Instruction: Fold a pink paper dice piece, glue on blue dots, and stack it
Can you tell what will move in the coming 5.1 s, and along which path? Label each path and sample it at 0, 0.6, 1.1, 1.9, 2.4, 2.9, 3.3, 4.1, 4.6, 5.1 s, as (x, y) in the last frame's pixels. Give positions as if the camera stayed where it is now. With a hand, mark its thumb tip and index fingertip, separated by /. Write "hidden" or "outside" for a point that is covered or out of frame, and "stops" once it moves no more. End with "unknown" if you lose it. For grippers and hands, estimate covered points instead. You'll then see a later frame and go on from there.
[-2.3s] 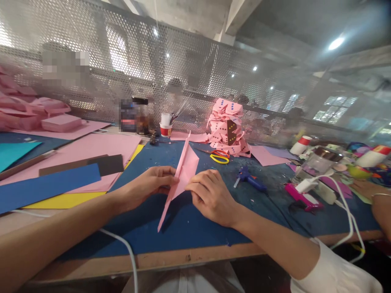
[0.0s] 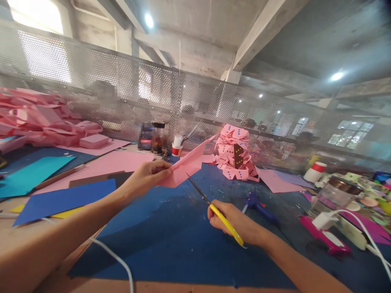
pink folded paper piece: (185, 167) (189, 174) stops
left hand: (176, 171)/(177, 171) (180, 178)/(181, 178) stops
right hand: (212, 220)/(213, 222) (211, 222)/(214, 224) (212, 221)/(215, 224) (213, 221)/(216, 224) (214, 221)/(216, 225) (215, 219)/(217, 226) stops

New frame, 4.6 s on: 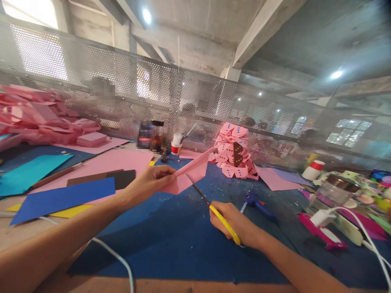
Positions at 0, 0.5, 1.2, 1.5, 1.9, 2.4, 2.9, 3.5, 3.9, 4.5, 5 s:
pink folded paper piece: (188, 173) (188, 173) (188, 173) (188, 173) (188, 173) (188, 173) (188, 173) (184, 166) (182, 166) (184, 183) (188, 194)
scissors with yellow and red handles: (214, 210) (214, 210) (214, 210) (215, 210) (215, 210) (215, 210) (214, 210) (225, 212) (219, 186) (211, 182) (214, 182)
left hand: (179, 177)/(180, 179) (178, 177)/(179, 179) (179, 177)/(180, 178) (179, 176)/(179, 179) (179, 176)/(180, 179) (179, 177)/(179, 179) (178, 176)/(180, 178) (176, 171)/(176, 174) (175, 172)/(175, 174) (184, 191)/(179, 190) (191, 203)/(186, 201)
right hand: (213, 214)/(217, 225) (212, 212)/(218, 225) (212, 213)/(219, 226) (211, 213)/(219, 226) (212, 213)/(219, 227) (212, 214)/(219, 226) (215, 219)/(216, 224) (227, 223)/(224, 228) (216, 189)/(224, 187) (211, 183)/(207, 179) (189, 223)/(186, 218)

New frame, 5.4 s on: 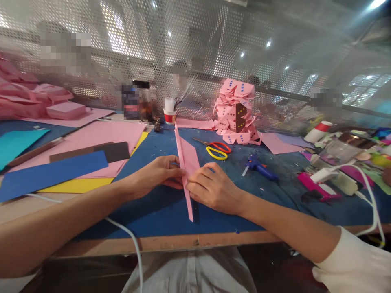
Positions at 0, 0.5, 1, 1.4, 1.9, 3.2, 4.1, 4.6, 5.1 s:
pink folded paper piece: (188, 165) (189, 174) (189, 172) stops
left hand: (190, 173)/(185, 171) (184, 179)/(186, 181) (186, 186)/(187, 187) (187, 187)/(187, 187) (190, 186)/(187, 186) (188, 181)/(184, 185) stops
right hand: (191, 191)/(187, 187) (191, 196)/(189, 193) (190, 196)/(189, 193) (187, 194)/(188, 192) (187, 191)/(191, 190) (191, 190)/(189, 190) (194, 196)/(189, 193) (196, 198)/(193, 198) (194, 196)/(188, 195)

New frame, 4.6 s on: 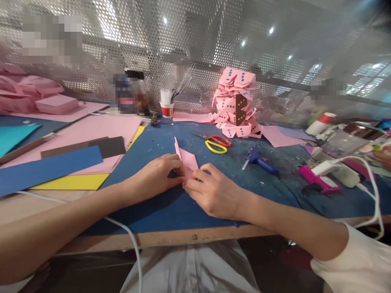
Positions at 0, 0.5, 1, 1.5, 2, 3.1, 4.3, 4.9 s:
pink folded paper piece: (188, 164) (188, 164) (189, 164) (189, 165) (188, 166) (188, 165) (188, 166) (189, 156)
left hand: (185, 177)/(183, 178) (185, 176)/(183, 178) (185, 177)/(182, 179) (185, 178)/(182, 179) (184, 177)/(183, 179) (184, 178)/(182, 179) (182, 175)/(181, 168) (183, 158)/(177, 154)
right hand: (194, 193)/(192, 193) (192, 191)/(187, 190) (194, 191)/(188, 189) (195, 190)/(192, 190) (196, 188)/(196, 191) (195, 187)/(190, 190) (196, 164)/(195, 157) (199, 159)/(199, 149)

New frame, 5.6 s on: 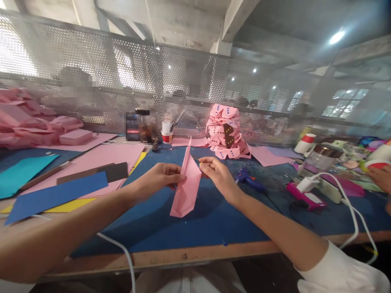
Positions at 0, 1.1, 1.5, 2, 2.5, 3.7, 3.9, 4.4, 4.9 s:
pink folded paper piece: (187, 185) (185, 210) (181, 210) (179, 211) (183, 212) (189, 208) (187, 209) (188, 207) (188, 211)
left hand: (189, 178)/(184, 182) (195, 181)/(189, 189) (191, 180)/(185, 189) (190, 180)/(185, 189) (193, 182)/(188, 189) (192, 180)/(192, 182) (193, 181)/(190, 177) (198, 188)/(190, 193) (198, 191)/(191, 196)
right hand: (201, 166)/(199, 164) (193, 176)/(193, 179) (194, 175)/(190, 180) (192, 178)/(191, 180) (193, 181)/(192, 181) (196, 177)/(192, 178) (194, 177)/(193, 181) (194, 175)/(197, 180) (193, 176)/(202, 185)

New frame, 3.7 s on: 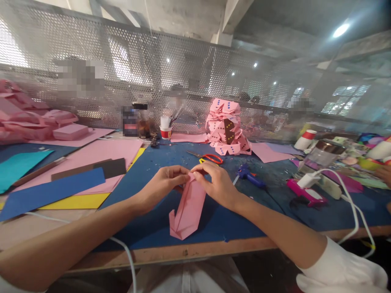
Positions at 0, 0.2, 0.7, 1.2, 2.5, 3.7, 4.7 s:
left hand: (192, 177)/(192, 178) (193, 178)/(190, 174) (198, 184)/(190, 190) (199, 187)/(191, 192) (197, 188)/(187, 195) (196, 188)/(192, 194) (196, 186)/(184, 196)
right hand: (196, 173)/(192, 174) (194, 174)/(193, 177) (194, 172)/(197, 177) (193, 172)/(202, 182) (193, 174)/(207, 184) (190, 180)/(200, 186) (195, 173)/(209, 183)

